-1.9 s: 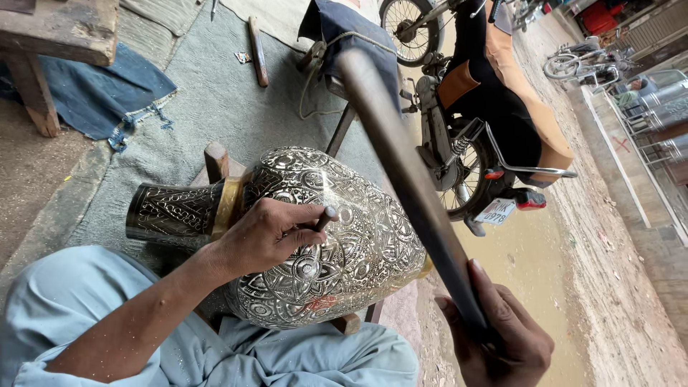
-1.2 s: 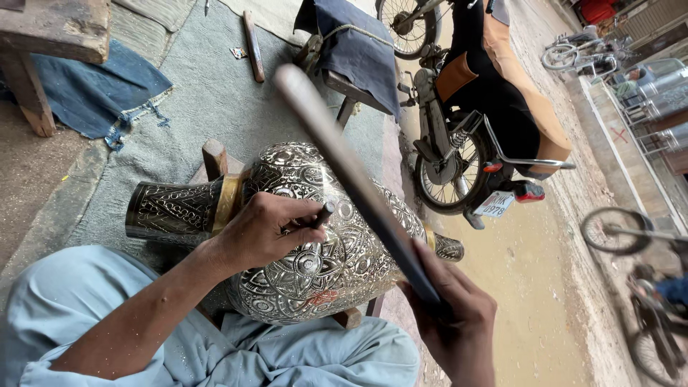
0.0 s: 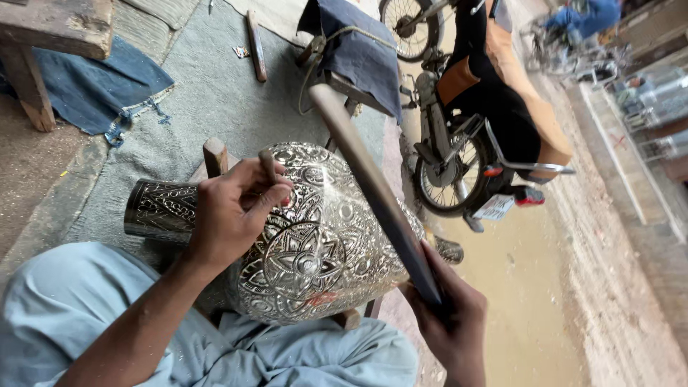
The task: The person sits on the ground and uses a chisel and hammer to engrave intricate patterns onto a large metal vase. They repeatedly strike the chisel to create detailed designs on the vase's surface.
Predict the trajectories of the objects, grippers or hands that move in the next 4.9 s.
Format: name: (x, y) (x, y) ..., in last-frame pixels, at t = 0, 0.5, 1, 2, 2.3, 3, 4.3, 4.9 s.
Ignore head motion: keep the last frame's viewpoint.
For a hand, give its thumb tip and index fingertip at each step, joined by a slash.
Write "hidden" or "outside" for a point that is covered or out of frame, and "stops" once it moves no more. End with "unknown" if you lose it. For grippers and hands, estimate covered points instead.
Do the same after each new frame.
long flat wooden mallet stick: (378, 199) (373, 197) (425, 180) (344, 182) (334, 138) (359, 186) (373, 173) (366, 195)
small metal chisel: (271, 172) (304, 199) (309, 201) (320, 201) (319, 196) (324, 202) (329, 205) (326, 211)
left hand: (291, 191)/(289, 185) (314, 213)/(314, 198) (325, 212)/(324, 199) (328, 207)/(324, 197) (330, 208)/(328, 193) (333, 211)/(329, 198) (338, 220)/(338, 206) (338, 225)/(336, 215)
right hand: (402, 288)/(422, 245) (410, 263)/(423, 222) (444, 290)/(486, 251) (410, 227)/(388, 179) (409, 227)/(400, 178) (419, 236)/(406, 192) (439, 257)/(443, 209) (445, 279)/(443, 228)

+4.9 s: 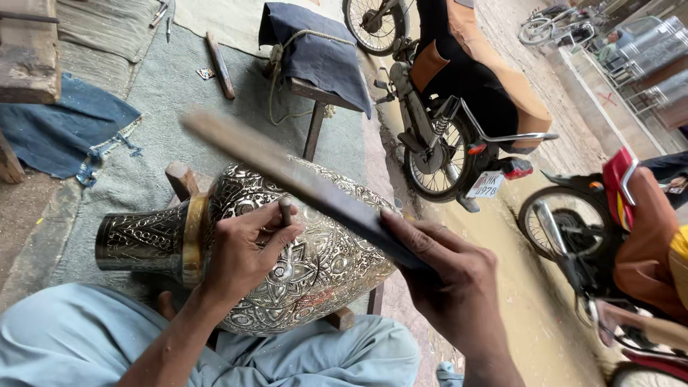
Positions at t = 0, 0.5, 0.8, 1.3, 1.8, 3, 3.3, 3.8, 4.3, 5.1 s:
long flat wooden mallet stick: (310, 193) (320, 196) (327, 209) (341, 175) (337, 232) (389, 297) (418, 286) (430, 277) (387, 263) (385, 262)
small metal chisel: (286, 215) (291, 217) (292, 221) (297, 226) (299, 236) (336, 231) (338, 232) (342, 240) stops
left hand: (299, 227)/(297, 217) (301, 231)/(297, 220) (302, 236)/(299, 224) (304, 245)/(301, 230) (308, 247)/(301, 234) (335, 248)/(351, 233) (338, 245)/(352, 233) (333, 251)/(347, 242) (332, 256)/(354, 242) (328, 255)/(351, 241)
right hand: (403, 263)/(387, 213) (398, 266)/(388, 217) (398, 264)/(391, 224) (400, 268)/(406, 227) (400, 295)/(402, 256) (361, 325)/(363, 332) (382, 297)/(381, 302) (367, 287)/(372, 285) (360, 296)/(366, 295) (362, 293)/(368, 291)

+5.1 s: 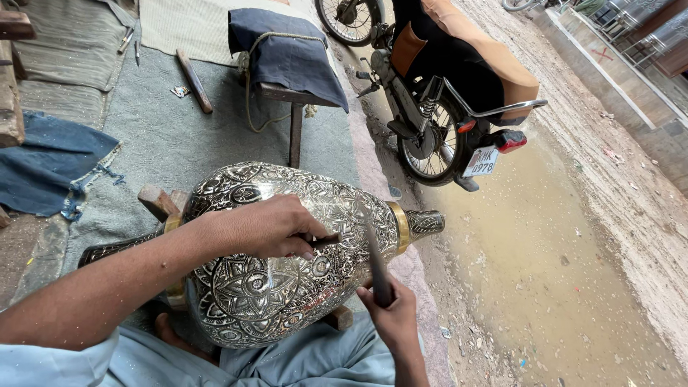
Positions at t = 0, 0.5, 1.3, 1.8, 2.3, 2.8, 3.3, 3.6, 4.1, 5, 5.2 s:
long flat wooden mallet stick: (376, 258) (415, 275) (412, 283) (379, 282) (412, 271) (392, 195) (346, 195) (394, 200) (396, 205) (395, 234) (360, 226)
small metal chisel: (323, 241) (318, 240) (316, 246) (309, 242) (297, 215) (304, 216) (301, 213) (298, 217) (305, 220) (304, 228) (301, 232)
left hand: (310, 260)/(332, 242) (307, 259)/(321, 242) (304, 263)/(326, 245) (304, 252)/(318, 236) (304, 231)/(299, 223) (309, 231)/(306, 215) (307, 232)/(300, 219) (305, 234)/(300, 220) (309, 240)/(305, 225) (305, 245)/(306, 232) (303, 250)/(304, 233)
right hand: (357, 292)/(363, 289) (356, 309)/(368, 303) (353, 322)/(366, 320) (361, 321)/(370, 320) (388, 312)/(398, 316) (386, 247)/(389, 237) (383, 246)/(389, 239) (388, 255)/(390, 247) (394, 255)/(392, 241) (396, 254)/(398, 244) (392, 259)/(397, 249)

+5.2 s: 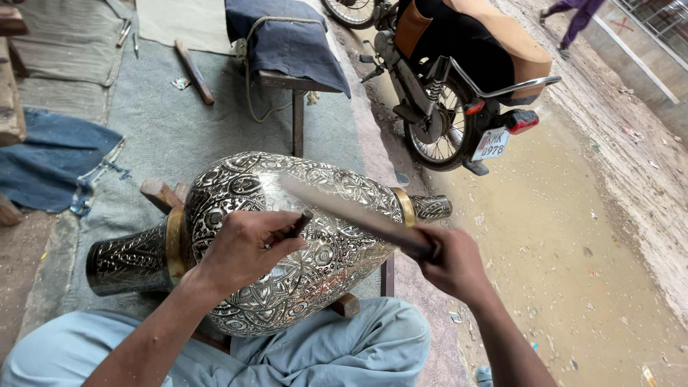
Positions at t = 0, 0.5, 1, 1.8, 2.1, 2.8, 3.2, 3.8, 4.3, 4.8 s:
long flat wooden mallet stick: (360, 217) (410, 223) (317, 177) (285, 151) (259, 167) (259, 193) (276, 201) (291, 199) (295, 206) (319, 113)
small metal chisel: (299, 226) (236, 195) (250, 219) (257, 221) (256, 219) (259, 220) (262, 224) (263, 220) (262, 224) (267, 221)
left hand: (302, 244)/(302, 226) (260, 206)/(257, 193) (265, 217)/(252, 204) (270, 219)/(256, 203) (271, 219)/(261, 214) (273, 219)/(267, 213) (278, 223)/(271, 214) (278, 222)/(267, 210) (282, 224)/(273, 218) (280, 224)/(269, 201)
right hand: (393, 250)/(399, 239) (407, 268)/(412, 259) (405, 209)/(396, 193) (404, 203)/(406, 184) (406, 202)/(401, 201) (374, 202)/(359, 194) (382, 207)/(372, 200) (383, 213)/(368, 198) (398, 210)/(389, 205) (394, 196)/(392, 187)

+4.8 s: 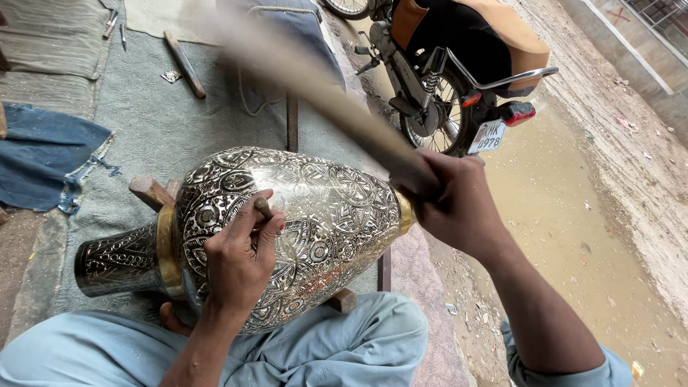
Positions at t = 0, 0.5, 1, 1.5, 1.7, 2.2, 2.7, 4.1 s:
long flat wooden mallet stick: (323, 102) (289, 163) (310, 182) (299, 163) (316, 160) (321, 174) (332, 201) (439, 280)
small metal chisel: (265, 212) (273, 207) (277, 206) (270, 214) (275, 211) (278, 211) (286, 218) (64, 245)
left hand: (280, 215)/(268, 191) (285, 215)/(277, 202) (289, 215)/(283, 203) (288, 220)/(281, 208) (288, 221)/(284, 212) (293, 221)/(288, 213) (298, 223)/(293, 213) (88, 244)/(90, 241)
right hand: (396, 190)/(395, 180) (404, 201)/(391, 196) (408, 204)/(390, 194) (407, 212)/(393, 208) (409, 209)/(395, 206) (401, 218)/(388, 208) (415, 219)/(400, 202) (403, 302)/(410, 294)

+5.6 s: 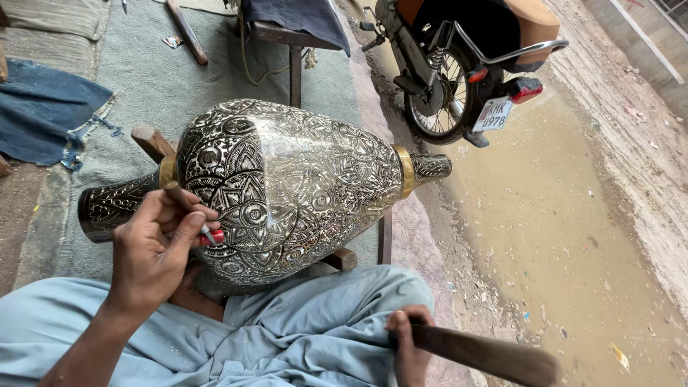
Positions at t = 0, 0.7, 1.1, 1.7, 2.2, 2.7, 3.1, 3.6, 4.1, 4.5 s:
long flat wooden mallet stick: (478, 353) (449, 243) (558, 165) (329, 147) (340, 83) (364, 104) (316, 122) (335, 135) (335, 123) (350, 104)
small metal chisel: (189, 211) (287, 161) (300, 156) (296, 164) (295, 164) (297, 165) (293, 165) (299, 163) (305, 169) (305, 171)
left hand: (199, 211)/(198, 205) (301, 175)/(290, 165) (314, 172)/(305, 158) (310, 174)/(299, 166) (307, 177)/(300, 169) (309, 175)/(302, 157) (308, 179)/(295, 166) (309, 179)/(299, 169) (313, 182)/(307, 172) (312, 184)/(305, 171)
right hand: (398, 311)/(401, 316) (402, 273)/(404, 273) (434, 219)/(452, 221) (430, 177)/(415, 165) (426, 187)/(413, 171) (450, 180)/(448, 158) (433, 187)/(420, 176) (421, 185)/(408, 173) (420, 192)/(407, 180) (423, 199)/(409, 178)

